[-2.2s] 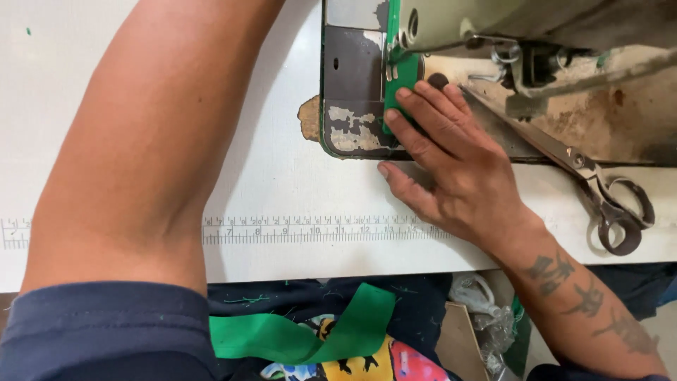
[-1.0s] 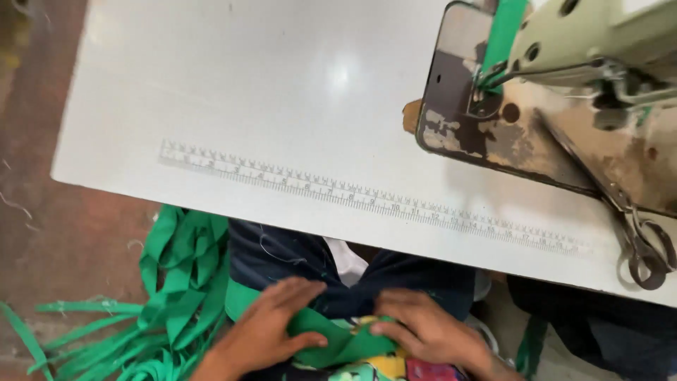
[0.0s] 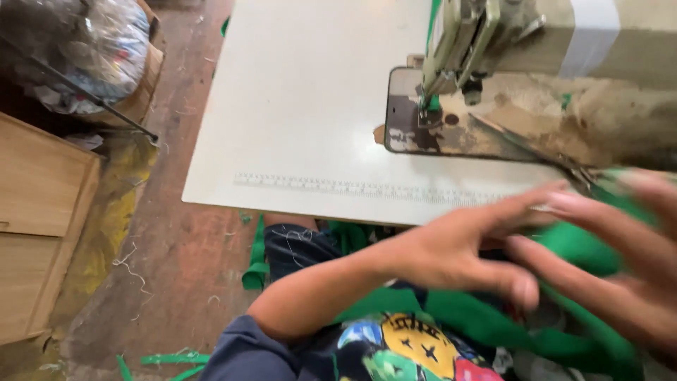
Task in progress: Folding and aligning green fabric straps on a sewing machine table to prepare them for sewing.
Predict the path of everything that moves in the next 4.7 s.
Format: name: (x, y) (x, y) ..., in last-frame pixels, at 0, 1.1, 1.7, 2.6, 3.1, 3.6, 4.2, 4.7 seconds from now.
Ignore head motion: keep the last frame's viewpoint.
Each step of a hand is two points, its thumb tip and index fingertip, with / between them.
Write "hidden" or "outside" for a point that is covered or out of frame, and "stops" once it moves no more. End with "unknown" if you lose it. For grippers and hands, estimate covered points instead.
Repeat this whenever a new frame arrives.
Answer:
long wide green fabric strap: (550, 254) (440, 183) (412, 186) (406, 185) (402, 183) (374, 218) (402, 234) (404, 217)
left hand: (518, 288)/(556, 193) (379, 155)/(378, 155) (368, 177)/(368, 176) (367, 177)/(362, 163) (396, 211)/(379, 180) unknown
right hand: (549, 246)/(569, 198) (506, 216)/(490, 210) (411, 220)/(412, 203) (437, 214)/(397, 199) (434, 212)/(395, 200) (348, 177)/(358, 173) (422, 243)/(417, 228) (417, 188)/(414, 175)

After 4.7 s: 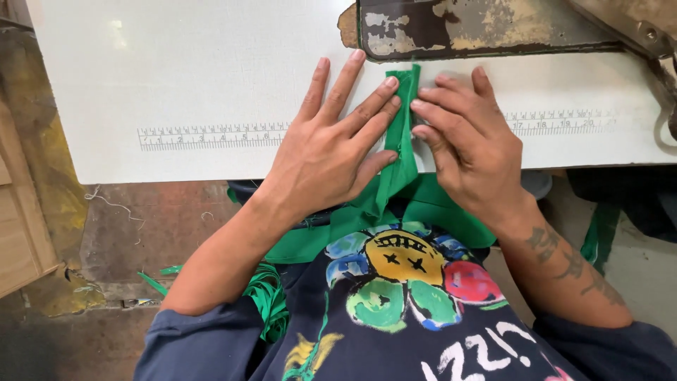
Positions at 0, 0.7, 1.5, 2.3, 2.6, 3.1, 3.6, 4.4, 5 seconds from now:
long wide green fabric strap: (399, 169) (407, 166) (414, 164) (409, 157) (420, 152) (432, 128) (434, 134) (433, 131) (437, 128)
left hand: (401, 155)/(399, 101) (411, 154)/(397, 103) (414, 166)/(396, 109) (415, 166)/(398, 108) (422, 129)/(409, 66) (432, 75)/(421, 4) (432, 65)/outside (422, 206)/(420, 187) (413, 155)/(425, 118)
right hand: (418, 125)/(414, 107) (415, 129)/(407, 95) (410, 130)/(406, 91) (406, 130)/(400, 89) (411, 94)/(413, 37) (436, 42)/outside (442, 19)/outside (441, 180)/(422, 146) (435, 194)/(420, 152)

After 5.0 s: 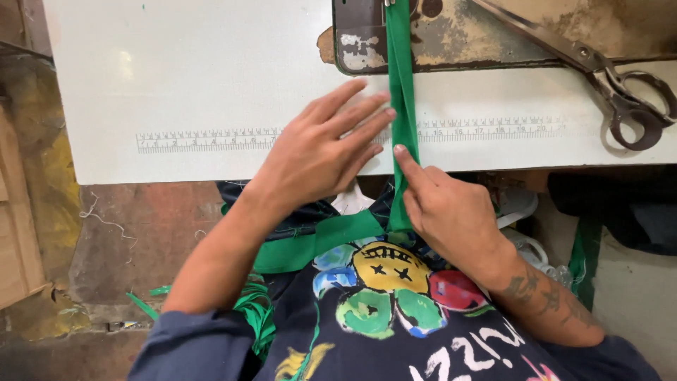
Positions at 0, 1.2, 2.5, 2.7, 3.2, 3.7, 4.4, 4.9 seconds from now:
long wide green fabric strap: (405, 132) (399, 135) (399, 135) (406, 146) (395, 169) (400, 146) (398, 173) (398, 176)
left hand: (383, 155)/(392, 123) (383, 171)/(391, 137) (392, 204)/(382, 198) (379, 200)/(391, 192) (387, 203)/(374, 182) (388, 204)/(396, 189) (381, 172)/(398, 134) (384, 177)/(394, 135)
right hand: (409, 195)/(392, 156) (395, 160)/(390, 104) (397, 149)/(416, 107) (396, 171)/(437, 101) (422, 186)/(422, 175) (410, 200)/(388, 160) (432, 153)/(436, 110) (391, 156)/(393, 97)

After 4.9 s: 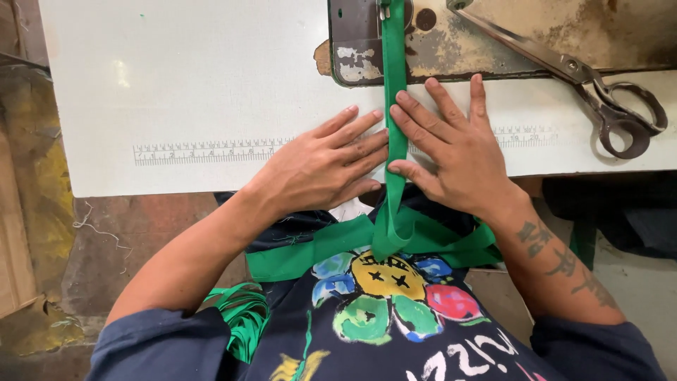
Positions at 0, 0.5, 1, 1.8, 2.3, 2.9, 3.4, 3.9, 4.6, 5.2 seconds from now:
long wide green fabric strap: (396, 185) (394, 157) (392, 135) (393, 160) (398, 153) (397, 195) (396, 187) (392, 153) (406, 157) (396, 149)
left hand: (383, 186)/(392, 144) (380, 180)/(390, 141) (375, 122)/(388, 85) (387, 203)/(380, 189) (386, 209)/(384, 198) (383, 173)/(399, 132) (383, 174)/(394, 136) (379, 150)/(390, 115) (387, 103)/(393, 67) (392, 226)/(383, 230)
right hand: (389, 165)/(390, 108) (387, 162)/(386, 104) (389, 108)/(384, 48) (392, 189)/(401, 151) (400, 203)/(376, 166) (421, 134)/(429, 90) (392, 154)/(387, 96) (392, 130)/(384, 77) (407, 85)/(405, 34) (396, 202)/(385, 160)

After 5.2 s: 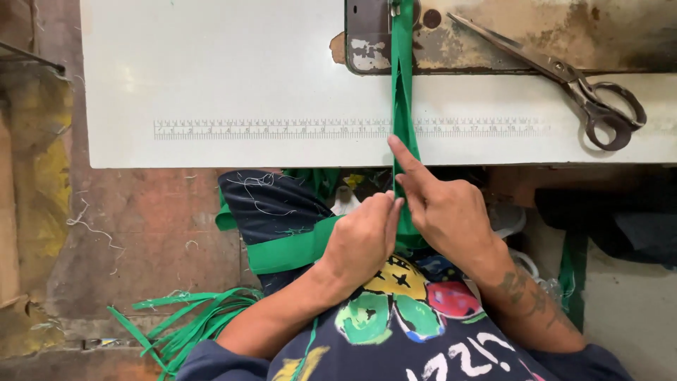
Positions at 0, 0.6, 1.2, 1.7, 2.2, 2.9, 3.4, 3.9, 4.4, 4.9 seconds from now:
long wide green fabric strap: (404, 132) (406, 141) (402, 171) (402, 175) (401, 170) (400, 128) (396, 133) (396, 161) (397, 165) (406, 133)
left hand: (398, 206)/(390, 211) (391, 175)/(393, 163) (386, 159)/(402, 124) (381, 154)/(398, 124) (390, 157)/(397, 126) (386, 99)/(401, 65) (378, 147)/(372, 139) (384, 184)/(377, 164) (383, 189)/(378, 175) (394, 192)/(401, 173)
right hand: (402, 184)/(393, 142) (414, 195)/(392, 157) (402, 133)/(399, 81) (402, 135)/(404, 78) (390, 151)/(394, 93) (393, 91)/(394, 32) (408, 123)/(429, 79) (398, 199)/(413, 138) (393, 188)/(430, 153) (413, 183)/(399, 144)

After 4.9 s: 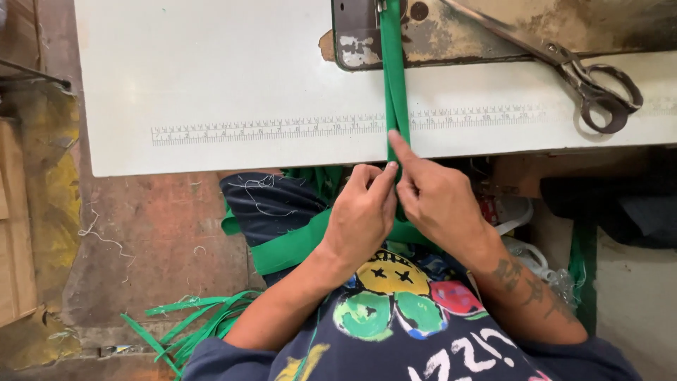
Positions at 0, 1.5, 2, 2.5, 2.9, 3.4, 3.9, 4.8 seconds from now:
long wide green fabric strap: (398, 122) (395, 161) (395, 145) (397, 123) (405, 122) (385, 172) (393, 195) (406, 176)
left hand: (389, 182)/(395, 162) (384, 159)/(393, 118) (383, 146)/(393, 110) (378, 104)/(387, 74) (380, 78)/(386, 66) (377, 93)/(386, 61) (391, 189)/(362, 168) (385, 181)/(394, 166)
right hand: (407, 171)/(391, 133) (385, 137)/(386, 75) (384, 135)/(383, 71) (382, 96)/(378, 30) (428, 176)/(441, 160) (376, 235)/(386, 217) (369, 240)/(375, 231) (422, 195)/(431, 176)

